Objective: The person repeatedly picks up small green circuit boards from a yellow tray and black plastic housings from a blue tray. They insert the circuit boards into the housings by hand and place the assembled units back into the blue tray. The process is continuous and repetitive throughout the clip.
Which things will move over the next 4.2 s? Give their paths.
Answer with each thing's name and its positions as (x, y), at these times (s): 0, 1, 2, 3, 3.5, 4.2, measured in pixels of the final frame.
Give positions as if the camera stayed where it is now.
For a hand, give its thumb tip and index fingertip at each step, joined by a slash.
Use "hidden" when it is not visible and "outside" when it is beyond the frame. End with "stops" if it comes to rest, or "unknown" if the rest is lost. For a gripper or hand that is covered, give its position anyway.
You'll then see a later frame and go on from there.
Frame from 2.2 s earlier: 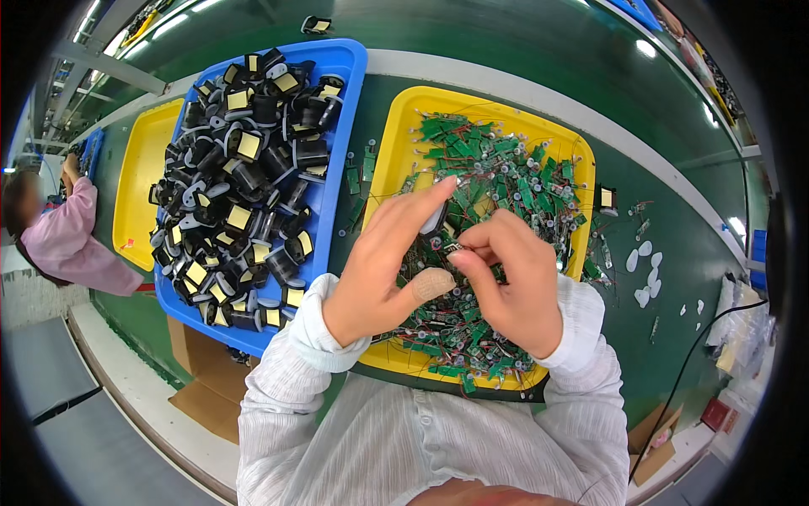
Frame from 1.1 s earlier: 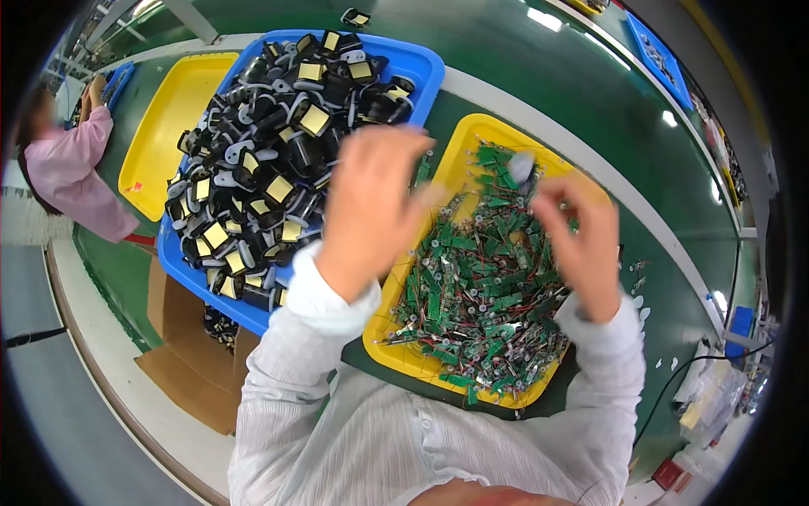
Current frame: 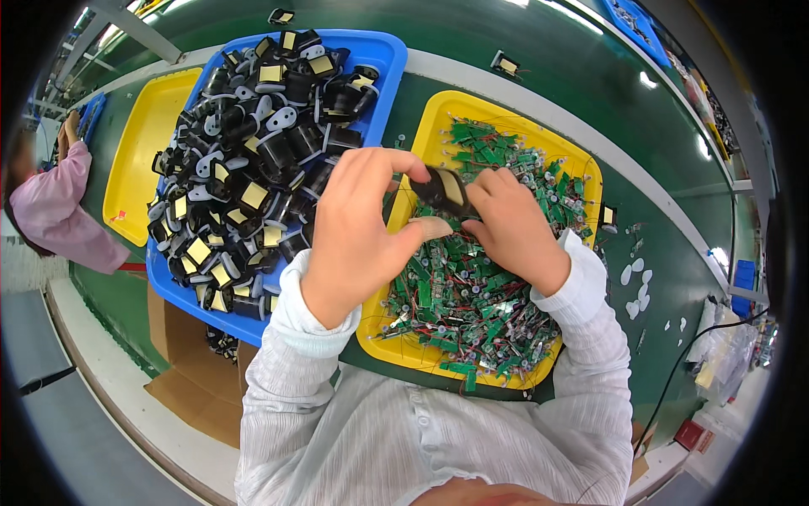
black plastic housing with grey cap: (442, 190) (422, 154) (473, 203) (468, 200) (469, 207) (472, 213)
green circuit board with wires: hidden (459, 215) (502, 242) (481, 256) (481, 239) (483, 233)
left hand: (430, 223)/(416, 171) (426, 188)/(422, 167) (471, 246)/(465, 210) (458, 250)/(453, 219) (456, 245)/(453, 210) (471, 260)/(464, 209)
right hand: (470, 226)/(472, 207) (469, 222)/(470, 207) (498, 258)/(516, 243) (478, 278)/(498, 261) (487, 253)/(491, 230) (489, 243)/(486, 228)

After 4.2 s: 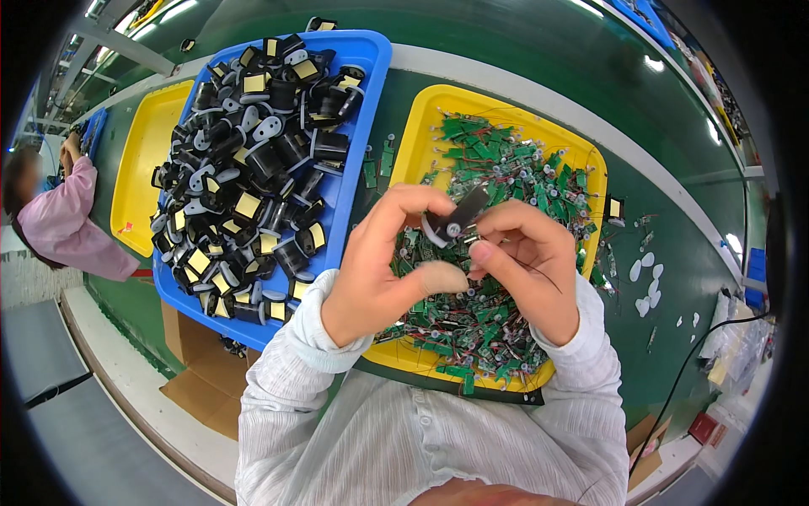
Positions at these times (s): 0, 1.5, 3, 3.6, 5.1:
black plastic housing with grey cap: (458, 215) (449, 240) (450, 232) (488, 82) (467, 45)
left hand: (458, 265)/(447, 212) (440, 244)/(448, 211) (452, 244)/(463, 192) (315, 144)/(302, 132) (463, 254)/(466, 212)
right hand: (477, 247)/(473, 231) (468, 262)/(467, 264) (470, 262)/(472, 253) (513, 106)/(519, 99) (490, 227)/(479, 231)

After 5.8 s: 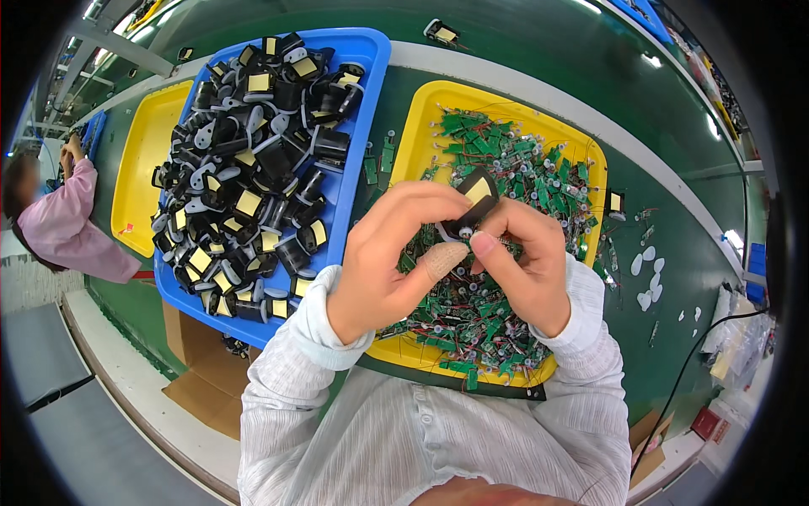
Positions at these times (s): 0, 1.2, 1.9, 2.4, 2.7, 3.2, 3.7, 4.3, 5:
black plastic housing with grey cap: (470, 204) (465, 203) (444, 228) (456, 231) (452, 231) (455, 229) (453, 228) (471, 228) (453, 214)
green circuit board with wires: (470, 235) (451, 235) (483, 235) (485, 235) (485, 235) (480, 243) (469, 242) (468, 243) (456, 243)
left hand: (457, 249)/(455, 211) (431, 228)/(441, 205) (428, 228)/(435, 179) (434, 233)/(446, 188) (433, 231)/(444, 187) (437, 230)/(447, 188) (433, 239)/(443, 195) (435, 232)/(444, 189) (446, 248)/(452, 170)
right hand: (471, 242)/(478, 247) (459, 242)/(457, 233) (488, 237)/(491, 225) (497, 237)/(492, 220) (495, 235)/(491, 218) (488, 245)/(488, 226) (473, 249)/(466, 244) (476, 253)/(469, 248) (463, 256)/(471, 247)

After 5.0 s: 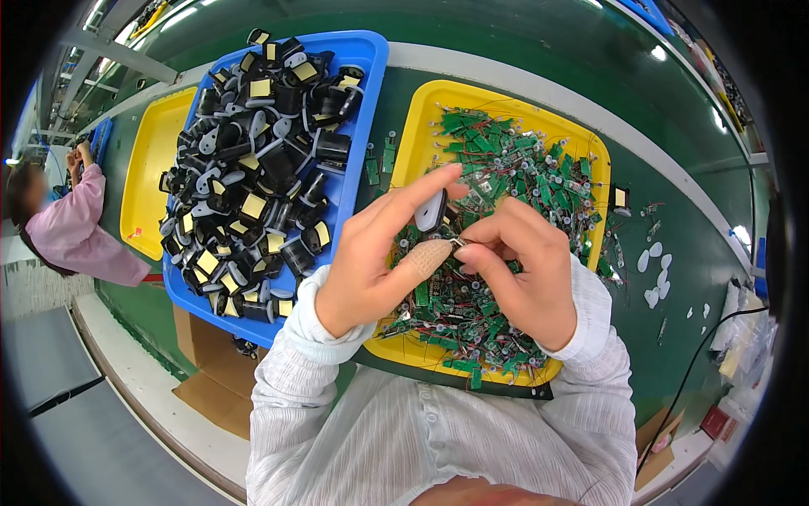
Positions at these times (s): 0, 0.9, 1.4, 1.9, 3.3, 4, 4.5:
black plastic housing with grey cap: (434, 213) (417, 154) (521, 55) (483, 47) stops
black plastic housing with grey cap: hidden hidden (246, 138) (291, 168) (474, 221) (467, 201) (470, 212)
green circuit board with wires: hidden hidden hidden hidden (490, 234) (481, 246) (478, 253)
left hand: (444, 247)/(448, 168) (407, 192)/(390, 138) (254, 153)/(257, 130) (332, 149)/(313, 143) (463, 260)/(465, 221) (464, 264)/(452, 217) (466, 261)/(452, 227)
right hand: (462, 255)/(470, 245) (487, 188)/(493, 172) (538, 64)/(538, 57) (467, 205)/(473, 187) (493, 237)/(504, 214) (493, 234)/(510, 225) (483, 243)/(501, 232)

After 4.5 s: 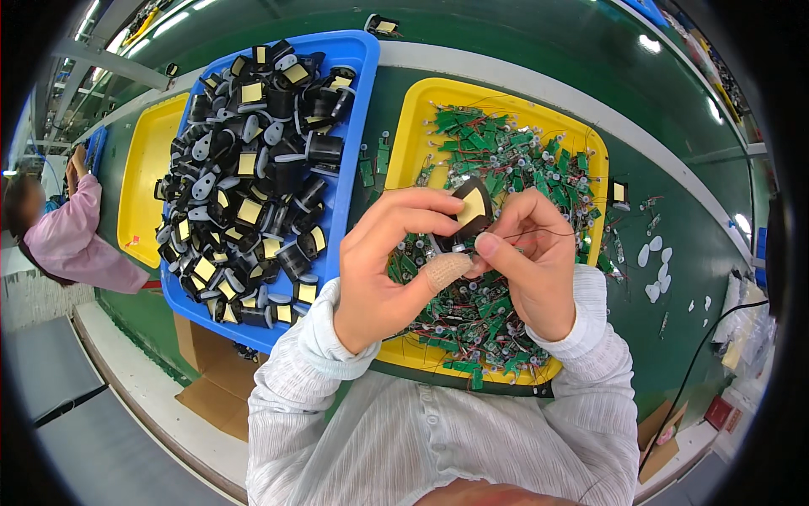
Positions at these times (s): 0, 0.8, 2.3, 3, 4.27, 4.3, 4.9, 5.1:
black plastic housing with grey cap: (466, 213) (445, 214) (444, 247) (414, 251) (517, 52) (516, 52) (453, 49) (453, 49)
black plastic housing with grey cap: hidden hidden hidden hidden (236, 157) (236, 158) (309, 165) (359, 171)
green circuit board with wires: (475, 254) (463, 241) (474, 248) (465, 247) hidden hidden hidden hidden
left hand: (463, 262)/(448, 228) (439, 245)/(438, 216) (441, 245)/(439, 204) (445, 254)/(436, 199) (259, 147)/(239, 141) (255, 150)/(238, 142) (347, 174)/(321, 138) (378, 187)/(352, 154)
right hand: (480, 244)/(499, 232) (465, 254)/(464, 236) (485, 257)/(485, 230) (469, 251)/(465, 241) (534, 66)/(532, 53) (535, 69)/(531, 54) (441, 216)/(426, 213) (446, 224)/(443, 216)

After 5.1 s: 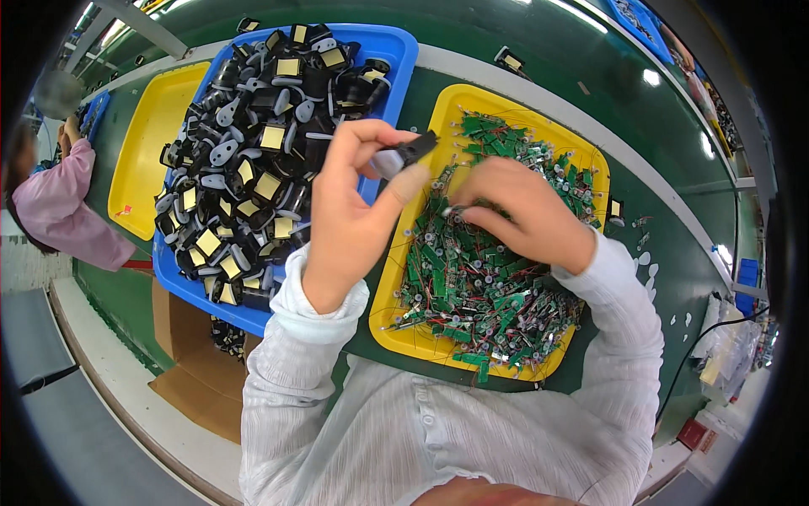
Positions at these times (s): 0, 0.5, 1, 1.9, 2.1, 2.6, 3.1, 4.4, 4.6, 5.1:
black plastic housing with grey cap: (403, 154) (481, 198) (487, 200) (492, 208) (491, 216) (497, 208) (490, 216) (471, 234) stops
green circuit board with wires: (454, 211) (507, 222) (494, 234) (483, 253) (481, 250) (483, 240) (482, 248) (502, 244) (498, 243) (487, 243)
left hand: (419, 172)/(399, 137) (474, 224)/(481, 203) (469, 225)/(477, 196) (469, 238)/(476, 215) (467, 238)/(475, 219) (464, 223)/(480, 208) (473, 249)/(473, 222) (474, 239)/(477, 201) (467, 240)/(473, 208) (475, 247)/(476, 206)
right hand: (470, 218)/(468, 210) (511, 229)/(505, 222) (495, 240)/(498, 239) (476, 259)/(489, 249) (473, 259)/(485, 244) (482, 249)/(490, 240) (475, 258)/(484, 243) (514, 247)/(506, 231) (509, 248)/(503, 233) (496, 250)/(491, 252)

